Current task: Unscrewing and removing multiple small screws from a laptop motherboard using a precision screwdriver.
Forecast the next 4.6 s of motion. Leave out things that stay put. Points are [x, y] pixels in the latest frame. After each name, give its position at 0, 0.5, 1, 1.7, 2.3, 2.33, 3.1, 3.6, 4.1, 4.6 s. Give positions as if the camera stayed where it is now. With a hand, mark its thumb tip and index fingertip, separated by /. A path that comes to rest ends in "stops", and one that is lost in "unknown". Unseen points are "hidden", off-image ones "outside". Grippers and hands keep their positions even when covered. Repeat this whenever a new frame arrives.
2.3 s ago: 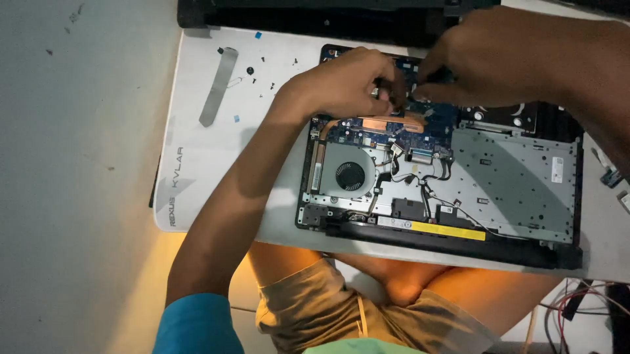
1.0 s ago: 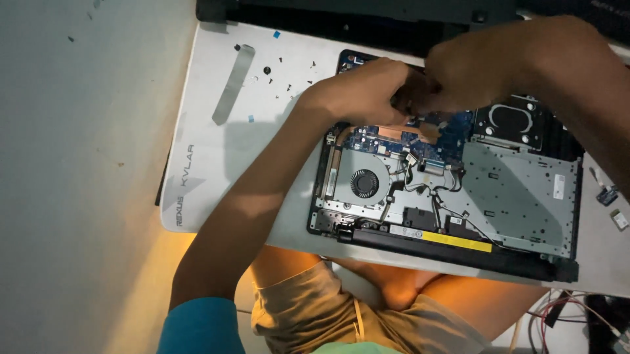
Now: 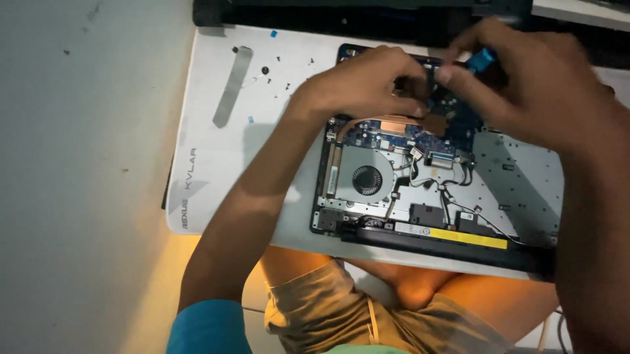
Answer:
blue and black precision screwdriver: [465, 70] [472, 69] [465, 70] [454, 80] [468, 69] [470, 67] [467, 72] [469, 82] stops
left hand: [418, 114]/[416, 105] [408, 109]/[416, 106] stops
right hand: [454, 78]/[464, 52] [455, 66]/[467, 49] [451, 66]/[462, 41] [476, 82]/[470, 42] [458, 51]/[472, 41] [460, 60]/[470, 41] [467, 76]/[465, 49] [466, 86]/[470, 63] [450, 78]/[469, 60] [460, 79]/[461, 48]

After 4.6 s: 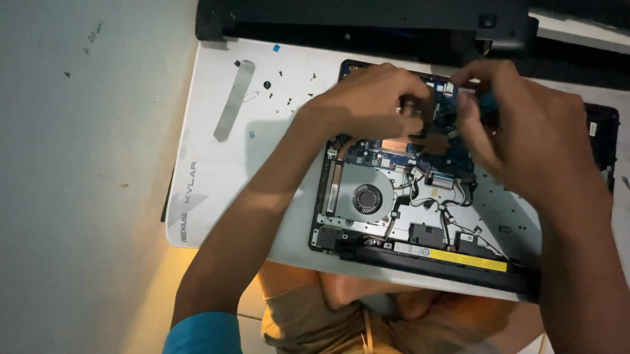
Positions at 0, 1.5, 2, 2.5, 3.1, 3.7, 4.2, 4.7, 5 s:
blue and black precision screwdriver: [478, 104] [472, 90] [475, 94] [475, 88] [470, 85] [482, 90] [472, 91] [473, 84] [472, 84]
left hand: [409, 127]/[415, 127] [417, 119]/[417, 115] [416, 123]/[417, 116] [410, 124]/[414, 112] [407, 116]/[423, 100] [411, 101]/[420, 98] [413, 108]/[413, 105] [409, 120]/[415, 114] [406, 121]/[412, 114]
right hand: [468, 100]/[470, 70] [465, 92]/[468, 61] [480, 116]/[474, 88] [454, 84]/[481, 72] [463, 82]/[472, 68] [480, 96]/[475, 66] [470, 98]/[465, 58] [454, 74]/[480, 63] [456, 72]/[485, 69]

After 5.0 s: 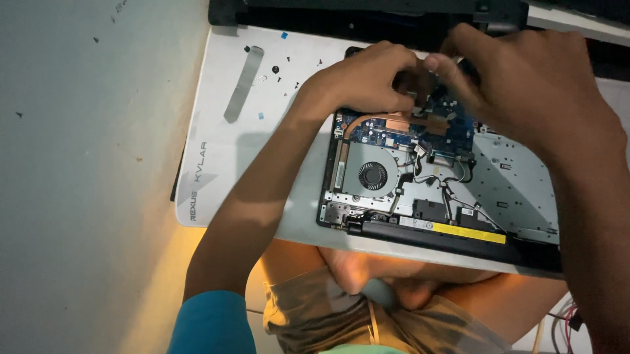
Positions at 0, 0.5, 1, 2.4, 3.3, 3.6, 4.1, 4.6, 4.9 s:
blue and black precision screwdriver: [463, 68] [461, 70] [466, 73] [466, 74] [425, 86] [428, 85] [426, 90] [398, 90] [396, 96]
left hand: [404, 106]/[409, 100] [400, 105]/[409, 97] [402, 100]/[411, 98] [406, 97]/[403, 97] [367, 122]/[379, 106] [366, 124]/[377, 110] [366, 122]/[376, 106] [364, 126]/[376, 112] [363, 128]/[370, 113]
right hand: [447, 58]/[473, 55] [460, 68]/[460, 50] [467, 83]/[457, 57] [469, 85]/[460, 27] [414, 91]/[408, 61] [417, 93]/[411, 61] [416, 93]/[432, 89] [381, 104]/[411, 98] [391, 111]/[392, 104]

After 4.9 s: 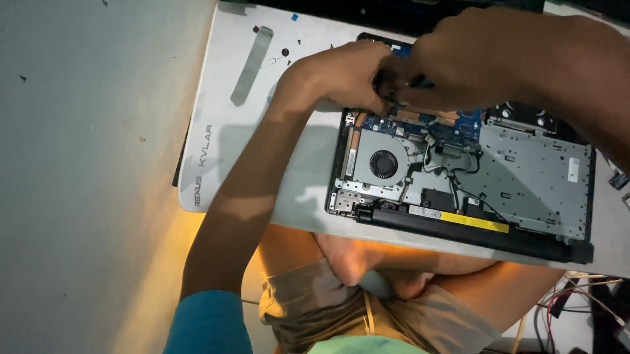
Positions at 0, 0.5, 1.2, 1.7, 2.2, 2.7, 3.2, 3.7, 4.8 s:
blue and black precision screwdriver: [417, 81] [418, 93] hidden hidden [422, 83] [405, 69] [417, 62] [417, 74] [416, 75]
left hand: [378, 114]/[385, 99] [378, 112]/[386, 101] [373, 113]/[383, 96] [377, 117]/[371, 113] [381, 118]/[388, 111] [371, 94]/[379, 91] [378, 94]/[383, 88] [376, 100]/[374, 94] [376, 106]/[375, 93]
right hand: [413, 96]/[412, 90] [427, 103]/[418, 105] [390, 109]/[398, 104] [392, 113]/[419, 100] [419, 65]/[425, 54] [401, 103]/[399, 70] [413, 71]/[419, 56] [413, 85]/[414, 72] [410, 78]/[414, 63]

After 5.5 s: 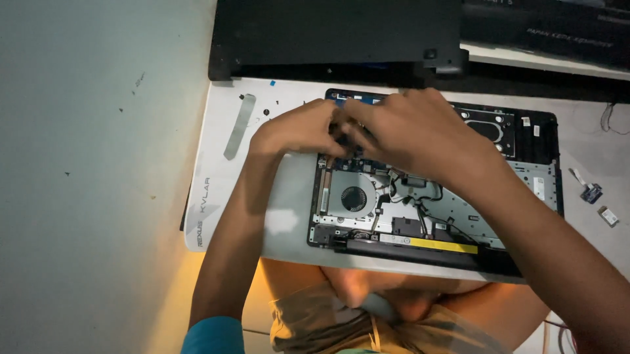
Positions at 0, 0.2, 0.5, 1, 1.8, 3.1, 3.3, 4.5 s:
left hand: [338, 158]/[335, 147] [341, 158]/[342, 153] [344, 159]/[343, 150] [343, 161]/[341, 151] [339, 160]/[337, 147] [347, 163]/[346, 144] stops
right hand: [355, 135]/[353, 119] [363, 149]/[351, 129] [363, 148]/[352, 127] [366, 144]/[357, 122] [348, 137]/[365, 124] [360, 136]/[346, 113] [365, 132]/[357, 115] [353, 138]/[345, 117]

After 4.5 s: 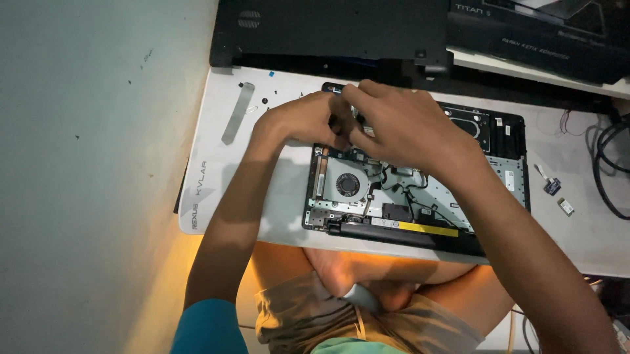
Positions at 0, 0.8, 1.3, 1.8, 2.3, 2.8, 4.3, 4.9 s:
blue and black precision screwdriver: [358, 120] hidden hidden hidden [364, 120] [430, 111] hidden hidden
left hand: [349, 155]/[346, 136] [342, 152]/[342, 136] [340, 149]/[340, 136] [338, 150]/[343, 136] [345, 150]/[348, 137] [345, 148]/[345, 144] [379, 158]/[362, 149] [379, 159]/[359, 153]
right hand: [357, 125]/[349, 107] [360, 114]/[354, 102] [360, 120]/[350, 115] [357, 115]/[355, 113] [367, 125]/[359, 108] [435, 97]/[423, 94] [393, 146]/[400, 148] [395, 139]/[409, 153]

